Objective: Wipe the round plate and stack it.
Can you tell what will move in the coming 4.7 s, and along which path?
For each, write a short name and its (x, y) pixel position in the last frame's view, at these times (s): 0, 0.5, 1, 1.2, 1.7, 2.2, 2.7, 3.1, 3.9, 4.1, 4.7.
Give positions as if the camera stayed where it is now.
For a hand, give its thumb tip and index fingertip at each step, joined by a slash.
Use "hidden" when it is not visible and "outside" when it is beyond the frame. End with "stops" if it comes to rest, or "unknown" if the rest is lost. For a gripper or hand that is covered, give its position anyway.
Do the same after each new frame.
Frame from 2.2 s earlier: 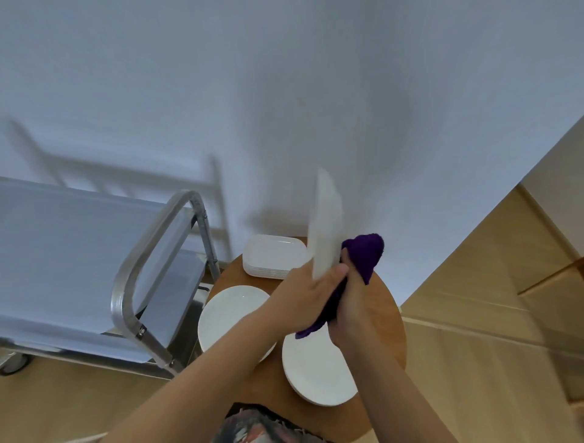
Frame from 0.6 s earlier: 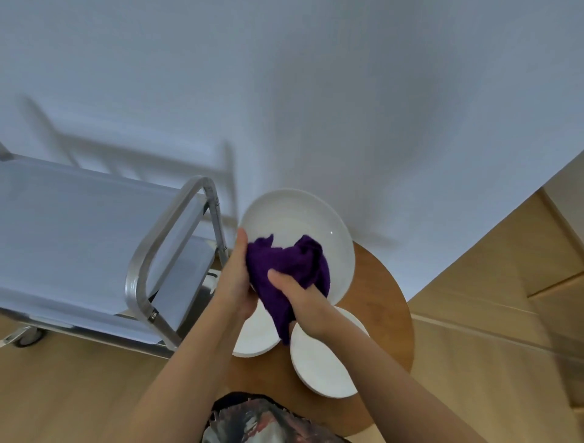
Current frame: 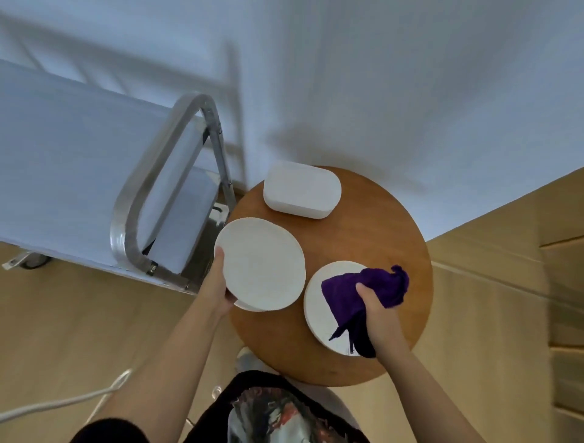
purple cloth: (362, 297) (356, 289) (371, 295) (383, 297) (399, 310) (412, 317) (502, 300) (415, 275) (410, 253) (390, 263) (381, 314)
round white plate: (345, 307) (345, 307) (345, 307) (345, 307) (345, 307) (349, 301) (366, 300) (382, 285) (403, 289) (392, 283) (376, 255)
left hand: (226, 237)/(246, 239) (217, 264)/(213, 277) (296, 288)/(284, 298) (308, 304)/(304, 306) (308, 300)/(302, 307) (322, 274)/(319, 281) (330, 265)/(337, 267) (345, 247)/(345, 254) (343, 242)/(363, 240) (332, 238)/(346, 236) (301, 206)/(336, 232)
right hand: (353, 284)/(356, 283) (348, 274)/(352, 275) (363, 279)/(367, 279) (375, 282)/(378, 282) (389, 295)/(395, 293) (410, 297)/(407, 299) (541, 288)/(512, 281) (426, 290)/(451, 259) (359, 267)/(391, 194) (343, 287)/(344, 215) (347, 356)/(320, 306)

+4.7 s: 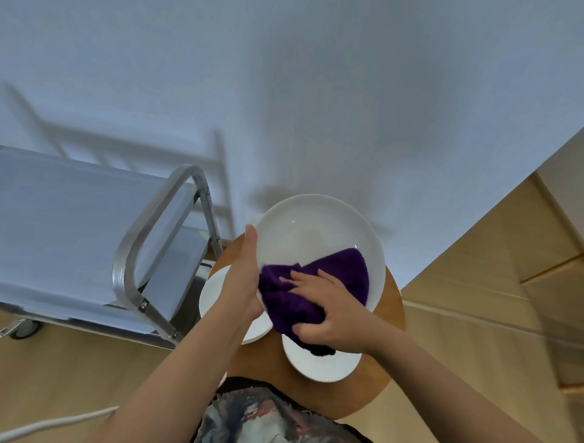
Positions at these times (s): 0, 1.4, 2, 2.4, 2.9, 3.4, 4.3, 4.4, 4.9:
purple cloth: (313, 294) (311, 257) (323, 290) (347, 274) (369, 302) (299, 250) (338, 249) (342, 252) (349, 268)
round white plate: (318, 263) (310, 238) (299, 249) (311, 245) (307, 247) (291, 273) (309, 270) (307, 277) (308, 235)
left hand: (253, 223)/(286, 247) (244, 198)/(268, 214) (241, 195)/(260, 214) (256, 190)/(273, 210) (244, 204)/(265, 217) (288, 213)/(284, 250) (284, 206)/(296, 237) (291, 213)/(292, 246) (248, 185)/(274, 206)
right hand: (288, 325)/(270, 295) (274, 277)/(294, 222) (322, 315)/(310, 290) (321, 293)/(326, 273) (348, 295)/(352, 274) (295, 286)/(297, 184) (312, 255)/(332, 197) (315, 277)/(327, 186) (341, 241)/(351, 215)

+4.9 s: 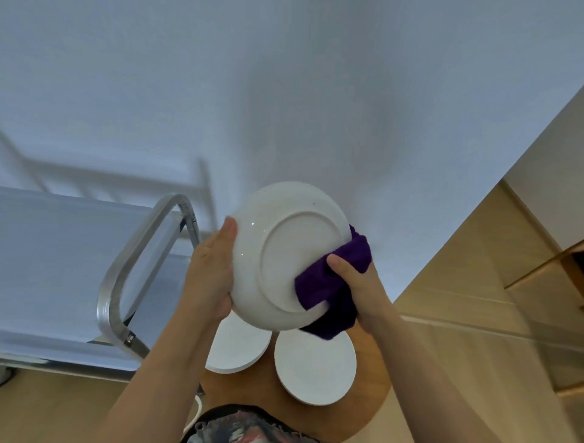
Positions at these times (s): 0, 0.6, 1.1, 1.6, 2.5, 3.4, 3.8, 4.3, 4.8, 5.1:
purple cloth: (333, 285) (357, 261) (330, 275) (319, 261) (335, 298) (354, 305) (307, 272) (371, 316) (318, 294) (303, 337)
round white plate: (291, 256) (287, 271) (278, 275) (276, 289) (295, 255) (262, 270) (284, 296) (270, 286) (264, 270) (243, 269)
left hand: (232, 212)/(258, 231) (257, 229)/(276, 229) (257, 239)/(273, 241) (281, 259)/(295, 261) (259, 232)/(278, 232) (222, 252)/(248, 245) (250, 261)/(281, 256) (217, 259)/(245, 252) (238, 245)/(253, 241) (251, 286)/(247, 294)
right hand: (323, 259)/(332, 234) (340, 258)/(366, 212) (319, 276)/(320, 230) (303, 251)/(304, 207) (328, 263)/(328, 257) (357, 275)/(350, 279) (279, 288)/(268, 238) (375, 300)/(370, 306) (304, 302)/(300, 298) (306, 311)/(301, 313)

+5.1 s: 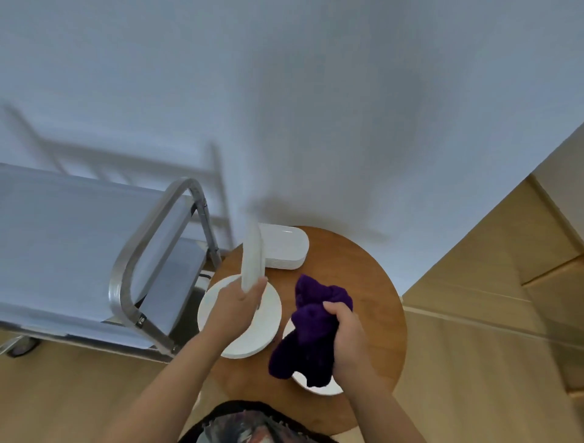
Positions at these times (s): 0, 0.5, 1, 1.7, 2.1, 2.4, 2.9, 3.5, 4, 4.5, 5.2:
purple cloth: (313, 331) (318, 333) (318, 331) (344, 338) (353, 340) (362, 345) (378, 315) (366, 250) (285, 254) (330, 282) (329, 229)
round white plate: (253, 258) (235, 308) (239, 313) stops
round white plate: (319, 354) (319, 354) (319, 354) (319, 354) (319, 354) (322, 346) (332, 328) (345, 280) (309, 253) (297, 260) (299, 252)
left hand: (261, 276)/(257, 284) (256, 334)/(266, 309) (265, 350)/(266, 324) (293, 342)/(286, 348) (286, 341)/(286, 343) (292, 334)/(287, 337) (301, 299)/(304, 306) (296, 238)/(318, 248) (247, 216)/(276, 233) (240, 207)/(264, 226) (236, 197)/(273, 212)
right hand: (316, 305)/(311, 306) (317, 314)/(312, 320) (315, 313)/(314, 315) (343, 319)/(340, 323) (350, 321)/(347, 326) (359, 323)/(355, 330) (379, 293)/(375, 296) (332, 244)/(360, 217) (258, 268)/(258, 229) (308, 291)/(329, 286) (303, 258)/(311, 209)

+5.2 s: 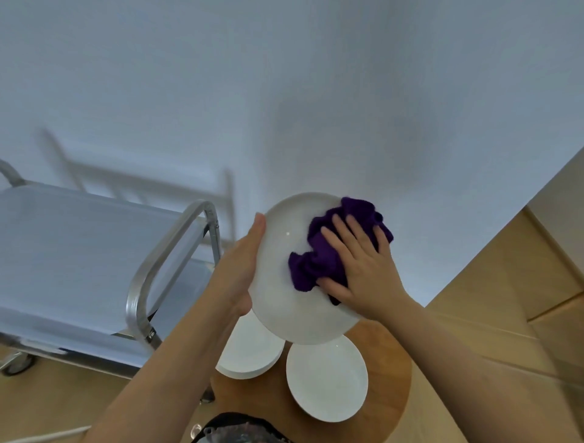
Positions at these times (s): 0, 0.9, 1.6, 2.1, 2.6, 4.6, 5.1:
purple cloth: (338, 247) (320, 300) (373, 279) (311, 256) (318, 273) hidden hidden
round white plate: (310, 268) (304, 253) (291, 260) (281, 276) (284, 279) (335, 229) (347, 242)
left hand: (260, 214)/(290, 229) (255, 189)/(286, 211) (222, 216)/(237, 239) (289, 214)/(263, 250) (289, 219)/(274, 259) (334, 245)/(342, 264) (352, 263)/(345, 282)
right hand: (314, 272)/(322, 229) (322, 315)/(321, 306) (343, 283)/(362, 290) (289, 293)/(338, 204) (294, 277)/(309, 201) unknown

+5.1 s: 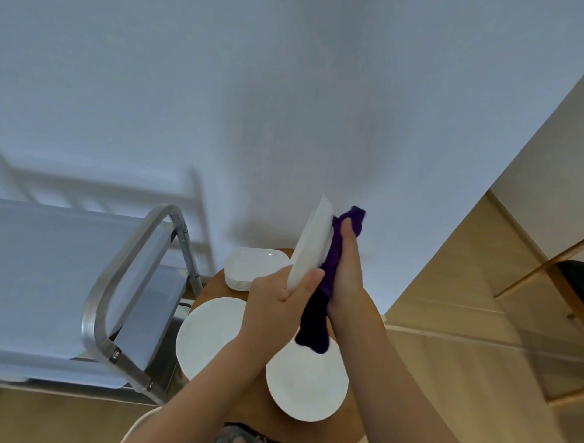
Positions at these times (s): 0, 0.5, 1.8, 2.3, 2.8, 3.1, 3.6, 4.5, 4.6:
purple cloth: hidden (328, 337) (317, 357) (321, 362) (343, 363) (348, 369) (354, 378) (348, 348) (350, 333)
round white plate: (311, 245) (292, 260) (219, 338) stops
round white plate: (307, 375) (307, 375) (307, 375) (307, 375) (307, 375) (307, 375) (307, 375) (314, 351) (320, 338)
left hand: (316, 268)/(311, 288) (302, 272)/(288, 234) (179, 346)/(178, 355) (213, 345)/(199, 363) (273, 380)/(271, 390) (268, 375)/(267, 382) (268, 371)/(268, 372) (285, 322)/(285, 330) (289, 307)/(291, 317)

